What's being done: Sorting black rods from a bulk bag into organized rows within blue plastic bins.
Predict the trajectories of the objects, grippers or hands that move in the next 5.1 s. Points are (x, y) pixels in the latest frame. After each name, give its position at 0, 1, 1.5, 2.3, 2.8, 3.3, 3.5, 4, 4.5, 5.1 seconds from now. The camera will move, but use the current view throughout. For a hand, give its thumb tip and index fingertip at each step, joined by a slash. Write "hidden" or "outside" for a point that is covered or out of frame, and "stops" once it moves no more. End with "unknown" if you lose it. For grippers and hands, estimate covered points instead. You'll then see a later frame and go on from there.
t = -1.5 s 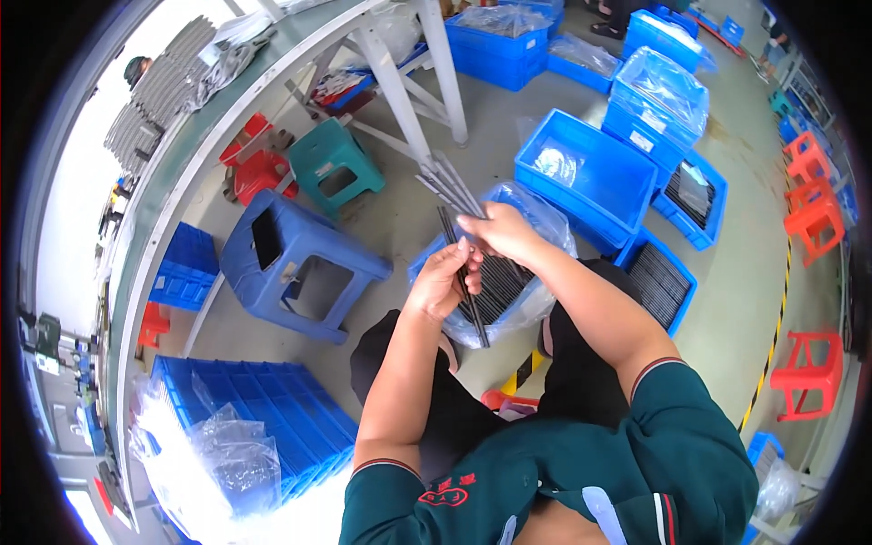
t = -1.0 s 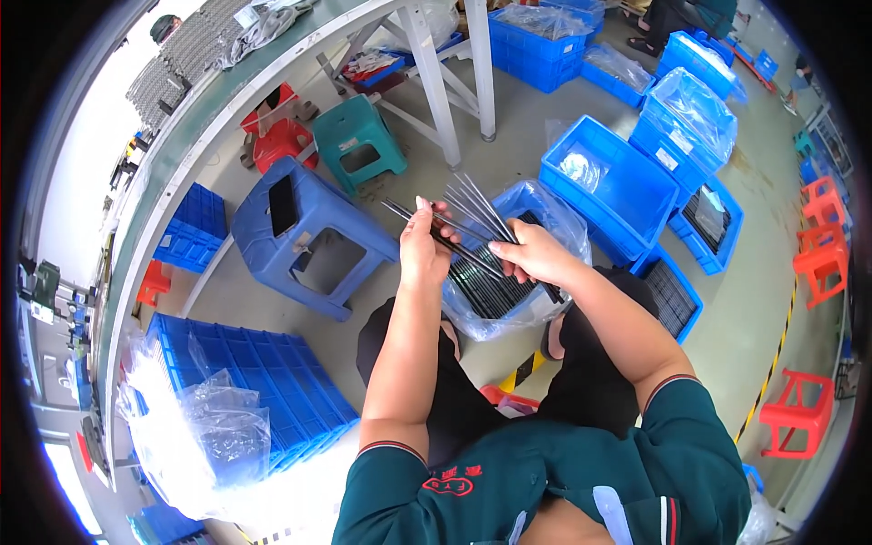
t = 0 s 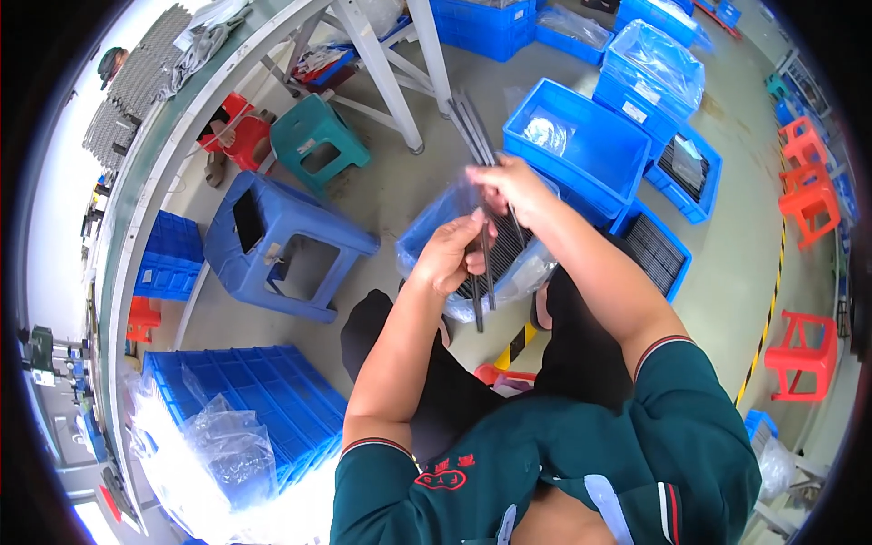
bundle of black rods: (476, 279) (464, 247) (469, 246) (465, 252) (423, 236) (412, 227) (415, 225) (444, 234) (466, 275) (449, 264)
fanned bunch of black rods: (488, 166) (480, 173) (482, 171) (485, 188) (477, 197) (473, 214) (476, 212) (481, 179) (540, 137) (456, 193)
left hand: (475, 210)/(489, 232) (458, 204)/(473, 227) (471, 208)/(480, 229) (456, 208)/(473, 228) (400, 192)/(416, 205) (382, 190)/(404, 194) (394, 188)/(415, 192) (428, 189)/(443, 202) (475, 225)/(480, 249) (442, 208)/(455, 228)
right hand: (471, 169)/(479, 178) (457, 177)/(473, 190) (462, 174)/(473, 186) (463, 188)/(474, 199) (460, 202)/(467, 204) (457, 225)/(463, 223) (456, 218)/(466, 222) (459, 181)/(468, 189) (519, 116)/(524, 129) (440, 197)/(453, 208)

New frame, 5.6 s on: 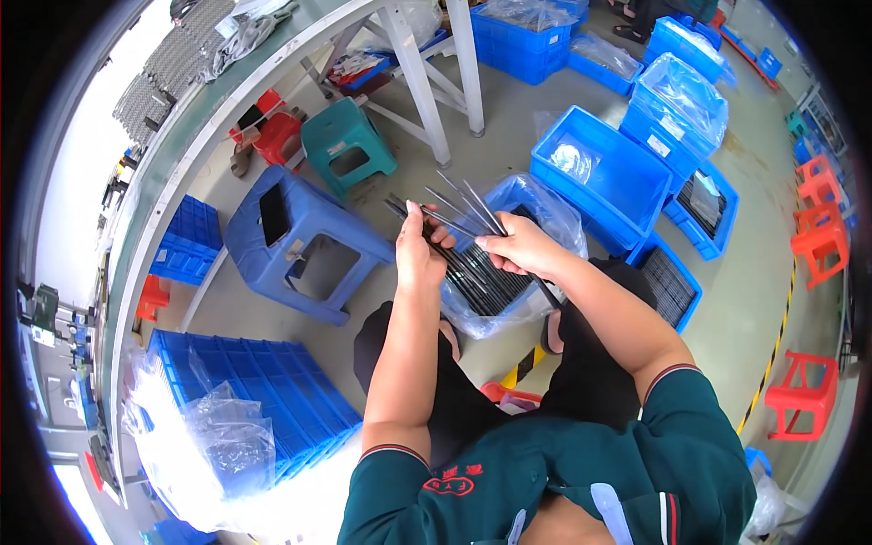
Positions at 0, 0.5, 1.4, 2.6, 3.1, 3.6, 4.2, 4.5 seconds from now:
bundle of black rods: (440, 249) (447, 249) (498, 288) (438, 247) (458, 240) (479, 264) (486, 266) (479, 286)
fanned bunch of black rods: (500, 236) (500, 240) (548, 175) (509, 245) (508, 250) (508, 211) (528, 200) (475, 207)
left hand: (408, 203)/(429, 211) (431, 201)/(447, 211) (513, 249)/(515, 270) (408, 204)/(426, 210) (455, 210)/(469, 226) (472, 213)/(484, 233) (478, 224)/(492, 245) (466, 220)/(480, 241)
right hand: (481, 240)/(485, 240) (480, 239)/(485, 242) (532, 148)/(540, 164) (482, 238)/(485, 237) (478, 227)/(479, 237) (483, 198)/(489, 212) (505, 181)/(511, 201) (468, 216)/(481, 224)

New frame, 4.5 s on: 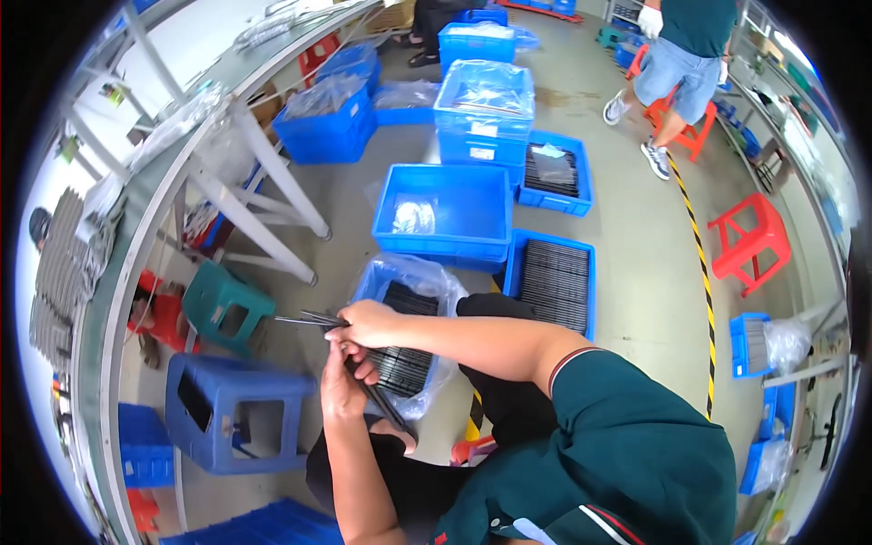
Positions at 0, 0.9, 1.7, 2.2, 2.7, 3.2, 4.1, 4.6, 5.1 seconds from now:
bundle of black rods: (371, 388) (327, 374) (332, 375) (338, 371) (373, 383) (364, 377) (340, 369) (333, 370) (329, 372)
fanned bunch of black rods: (334, 323) (382, 353) (376, 326) (371, 311) (401, 243) (362, 324) (380, 352) (379, 354) (388, 359)
left hand: (328, 342)/(350, 351) (288, 347)/(304, 346) (295, 341)/(309, 349) (302, 340)/(320, 349) (355, 345)/(373, 360) (331, 340)/(351, 351) (308, 341)/(327, 345) (311, 335)/(323, 343) (295, 341)/(314, 343)
right hand: (331, 335)/(348, 334) (349, 355)/(361, 364) (340, 312)/(354, 331) (336, 311)/(347, 325) (371, 214)/(376, 231) (333, 332)/(350, 333) (341, 351)/(347, 355) (334, 340)/(341, 354) (352, 354)/(359, 357)

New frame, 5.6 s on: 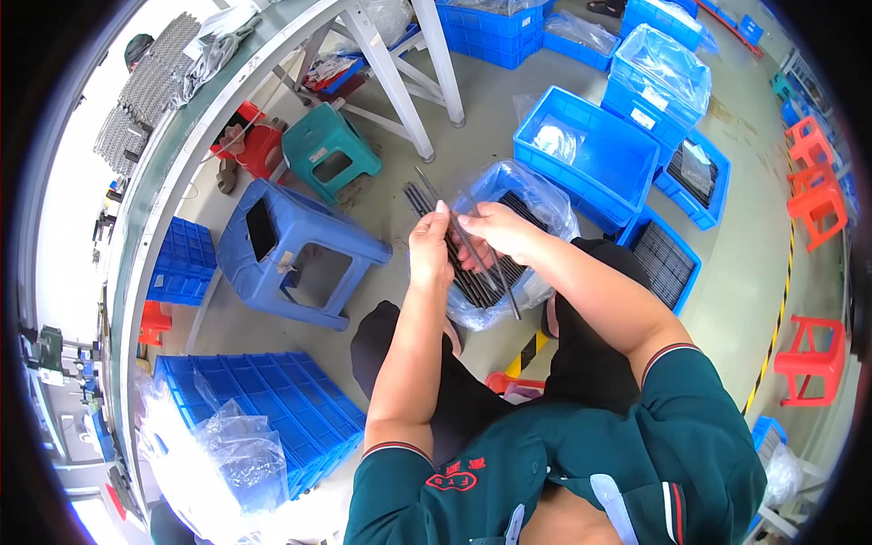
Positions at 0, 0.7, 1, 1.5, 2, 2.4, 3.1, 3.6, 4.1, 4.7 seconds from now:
bundle of black rods: (447, 245) (478, 276) (471, 260) (449, 252) (436, 247) (454, 253) (451, 252) (478, 271) (468, 263) (482, 207)
fanned bunch of black rods: (480, 248) (562, 149) (507, 204) (488, 225) (482, 253) (483, 244) (453, 226) (505, 179) hidden hidden
small metal ring gauge: hidden hidden hidden (438, 215) (413, 208) (445, 210) (445, 209) (487, 230) (441, 228) (381, 227)
left hand: (437, 204)/(450, 218) (477, 233)/(487, 254) (457, 218)/(474, 236) (423, 209)/(446, 221) (404, 207)/(423, 212) (436, 210)/(455, 218) (439, 206)/(452, 217) (478, 227)/(485, 244) (457, 218)/(474, 232) (362, 222)/(386, 233)
right hand: (464, 213)/(466, 229) (555, 107)/(551, 125) (476, 179)/(487, 197) (465, 205)/(460, 215) (461, 238)/(445, 213) (451, 220)/(444, 196) (456, 226)/(454, 211) (514, 126)/(514, 143) (452, 206)/(461, 223) (460, 177)/(470, 191)

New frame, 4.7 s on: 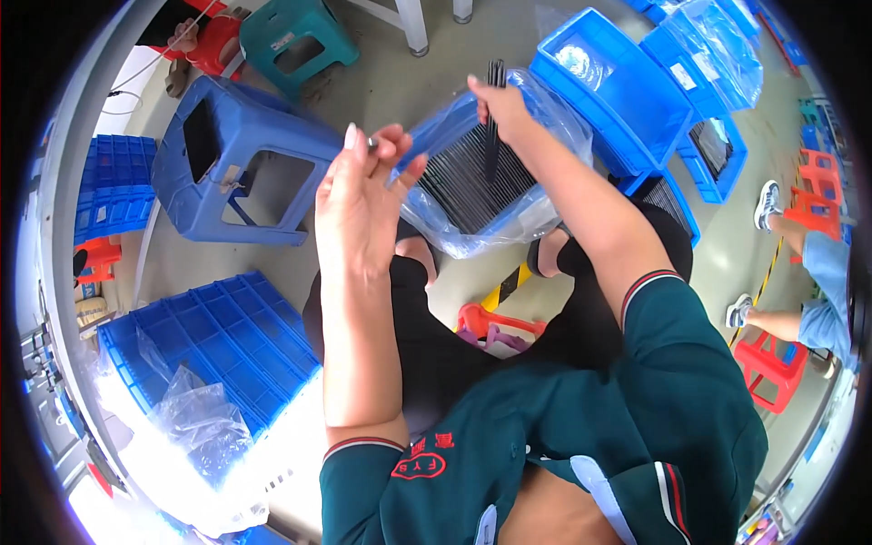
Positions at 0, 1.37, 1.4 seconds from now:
small metal ring gauge: (371, 143) (363, 166) (364, 167)
left hand: (341, 135)/(377, 154) (329, 152)/(380, 178) (331, 152)/(382, 177)
right hand: (471, 79)/(481, 98) (490, 193)/(490, 198) (489, 193)/(491, 198)

